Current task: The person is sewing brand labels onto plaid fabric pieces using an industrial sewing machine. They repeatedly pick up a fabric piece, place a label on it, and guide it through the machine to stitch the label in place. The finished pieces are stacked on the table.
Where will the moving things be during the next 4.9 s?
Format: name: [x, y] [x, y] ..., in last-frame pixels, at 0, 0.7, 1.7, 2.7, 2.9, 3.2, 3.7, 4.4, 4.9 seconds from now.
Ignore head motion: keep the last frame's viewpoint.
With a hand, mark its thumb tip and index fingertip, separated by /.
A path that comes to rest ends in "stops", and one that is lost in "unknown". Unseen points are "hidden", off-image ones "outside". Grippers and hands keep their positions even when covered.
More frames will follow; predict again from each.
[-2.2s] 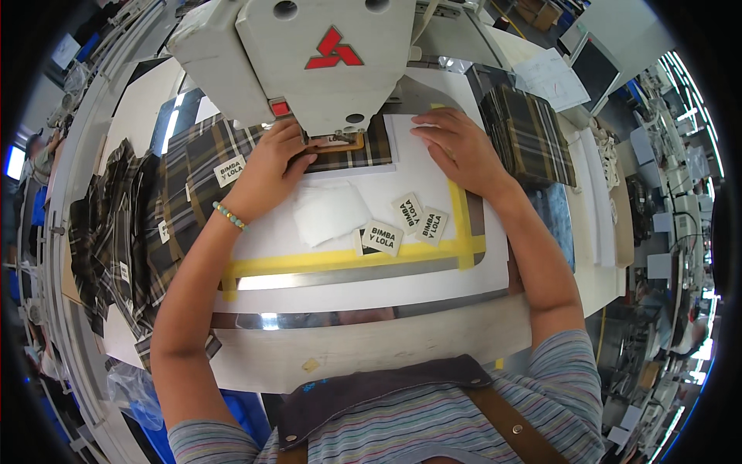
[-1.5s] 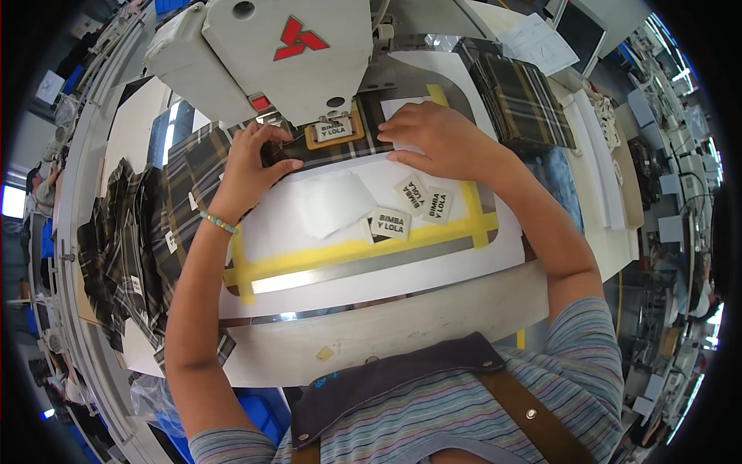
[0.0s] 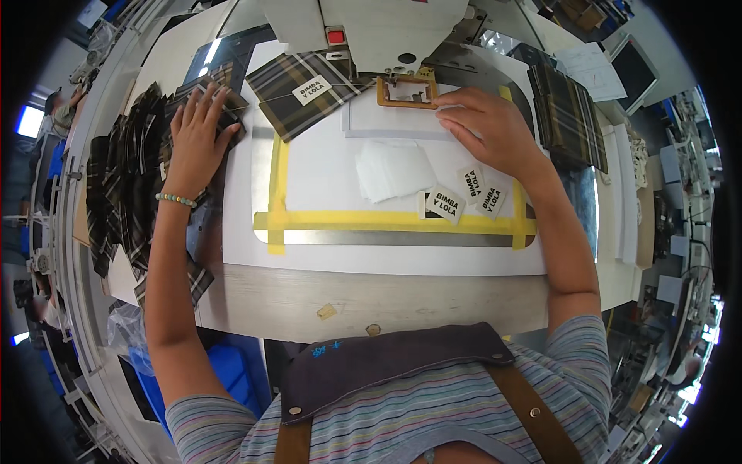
plaid fabric piece: [215, 102] [161, 148] [161, 148] [161, 148] [161, 148] [161, 148] [216, 123] [190, 121] [190, 121]
bunch of plaid fabric pieces: [128, 174] [128, 174] [118, 175] [138, 134] [140, 149] [135, 154] [126, 160] stops
left hand: [229, 125]/[221, 90] [275, 155]/[265, 115] [77, 167]/[61, 165] [91, 191]/[94, 191] [110, 192]/[98, 179] [158, 162]/[141, 151] [187, 134]/[182, 110] [319, 130]/[328, 109] [389, 151]/[395, 139]
right hand: [446, 123]/[444, 118] [461, 111]/[453, 103] [451, 128]/[447, 122] [446, 128]/[442, 119] [451, 128]/[447, 119] [449, 129]/[445, 120] [445, 129]/[443, 121] [465, 160]/[461, 145] [414, 185]/[414, 178]

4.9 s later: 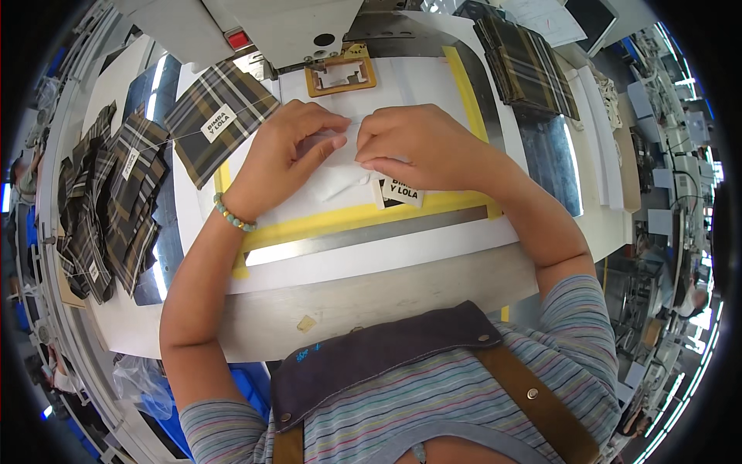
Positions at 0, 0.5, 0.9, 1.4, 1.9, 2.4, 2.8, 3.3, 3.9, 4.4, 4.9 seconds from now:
plaid fabric piece: hidden hidden hidden hidden hidden hidden hidden [537, 65] [524, 59] [511, 22] [422, 64]
thin white backing sheet: [345, 157] [354, 119] [357, 99] [354, 95] [348, 90] [345, 90] [345, 89] [354, 87] [356, 87] [356, 87] hidden
left hand: [337, 142]/[342, 127] [336, 137]/[340, 110] [319, 135]/[324, 117] [344, 161]/[355, 136] [339, 153]/[344, 128] [335, 150]/[335, 113] [344, 152]/[341, 104] [349, 149]/[336, 95] [358, 174]/[368, 132] [364, 154]/[388, 125] [361, 120]/[373, 106]
right hand: [371, 173]/[370, 165] [367, 120]/[370, 119] [411, 84]/[409, 80] [387, 114]/[381, 93] [377, 141]/[377, 96] [367, 134]/[364, 94] [362, 132]/[356, 93] [419, 101]/[417, 75] [538, 99]/[537, 91] [495, 54]/[493, 47] [449, 117]/[443, 111]

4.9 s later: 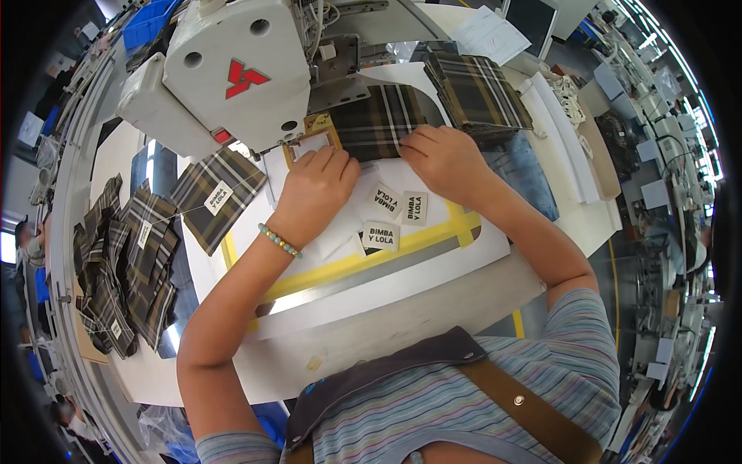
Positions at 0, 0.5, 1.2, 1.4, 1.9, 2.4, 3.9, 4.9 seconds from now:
plaid fabric piece: [380, 122] [314, 153] [319, 157] [315, 155] [314, 155] [318, 157] stops
BIMBA Y LOLA label: [386, 201] [386, 201] [386, 201] [386, 201] [386, 201] [386, 201] [322, 145] [314, 150]
left hand: [338, 181]/[346, 167] [278, 206]/[286, 188] [280, 230]/[284, 193] [280, 231]/[285, 195] [280, 232]/[283, 197] [277, 230]/[279, 195] [298, 192]/[297, 173] [312, 198]/[311, 159]
right hand: [414, 163]/[408, 159] [367, 168]/[357, 156] [386, 181]/[366, 148] [387, 187]/[366, 156] [388, 184]/[368, 159] [389, 176]/[373, 157] [330, 134]/[328, 130] [320, 138]/[324, 134]

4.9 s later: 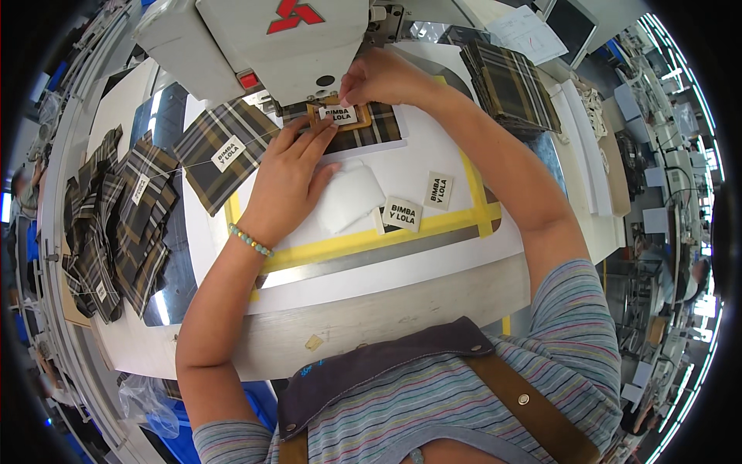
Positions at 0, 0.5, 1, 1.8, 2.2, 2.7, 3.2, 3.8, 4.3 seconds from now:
plaid fabric piece: [348, 125] [348, 125] [348, 125] [335, 128] [328, 128] [329, 128] [326, 129] [330, 118] [342, 108]
left hand: [330, 165]/[335, 124] [331, 165]/[334, 122] [330, 165]/[333, 123] [307, 149]/[304, 131] [301, 159]/[297, 138] [296, 158]/[299, 130] [292, 161]/[296, 133] [262, 160]/[269, 130] [283, 164]/[297, 143]
right hand: [345, 105]/[349, 101] [373, 117]/[358, 114] [374, 122]/[356, 116] [368, 126]/[335, 122] [358, 126]/[331, 125] [355, 128]/[331, 125] [352, 129]/[330, 127] [363, 108]/[342, 101] [413, 89]/[398, 79]

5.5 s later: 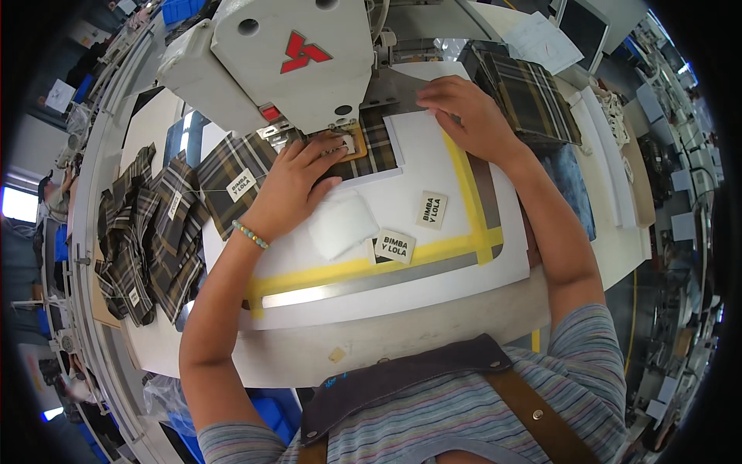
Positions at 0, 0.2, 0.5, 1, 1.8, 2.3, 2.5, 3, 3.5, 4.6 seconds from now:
plaid fabric piece: [350, 151] [350, 151] [353, 143] [338, 146] [351, 142] [250, 175] stops
BIMBA Y LOLA label: [343, 145] [343, 144] [340, 142] [336, 138] [357, 139] [247, 184] stops
thin white backing sheet: hidden hidden hidden hidden [355, 220] [355, 220] [355, 220] [358, 210] [362, 167] [360, 158]
left hand: [332, 180]/[340, 152] [331, 178]/[341, 150] [330, 170]/[340, 141] [289, 180]/[286, 151] [318, 167]/[308, 161] [222, 210]/[212, 209] [220, 202]/[212, 193] [342, 178]/[346, 169] [328, 177]/[332, 169] [342, 198]/[344, 179]
right hand: [437, 111]/[424, 105] [437, 113]/[424, 106] [442, 121]/[427, 113] [399, 161]/[385, 140] [390, 165]/[397, 157] [398, 182]/[398, 168] [382, 225]/[384, 207] [378, 226]/[388, 224] [427, 140]/[434, 140] [391, 168]/[388, 169]

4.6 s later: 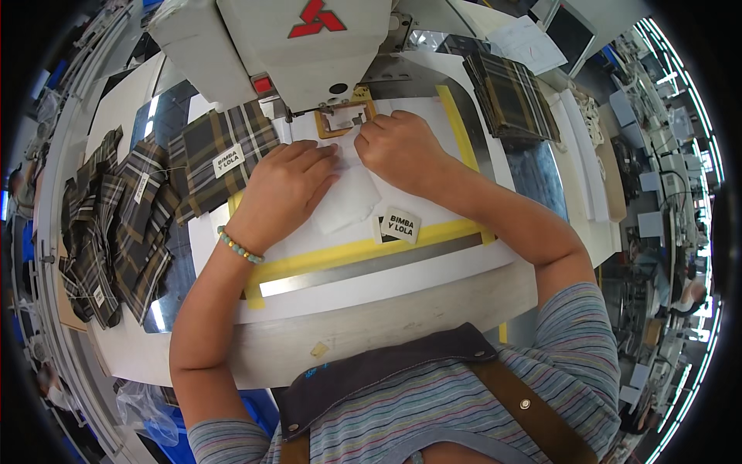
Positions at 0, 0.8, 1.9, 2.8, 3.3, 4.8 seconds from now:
plaid fabric piece: hidden hidden [512, 96] [512, 96] [512, 96] [430, 118]
left hand: [329, 179]/[332, 159] [332, 180]/[335, 158] [340, 192]/[340, 145] [354, 200]/[346, 141] [358, 192]/[346, 134] [387, 161]/[405, 146]
right hand: [378, 152]/[376, 152] [383, 154]/[381, 151] [359, 175]/[364, 135] [364, 171]/[362, 135] [391, 160]/[390, 134] [437, 149]/[438, 138]

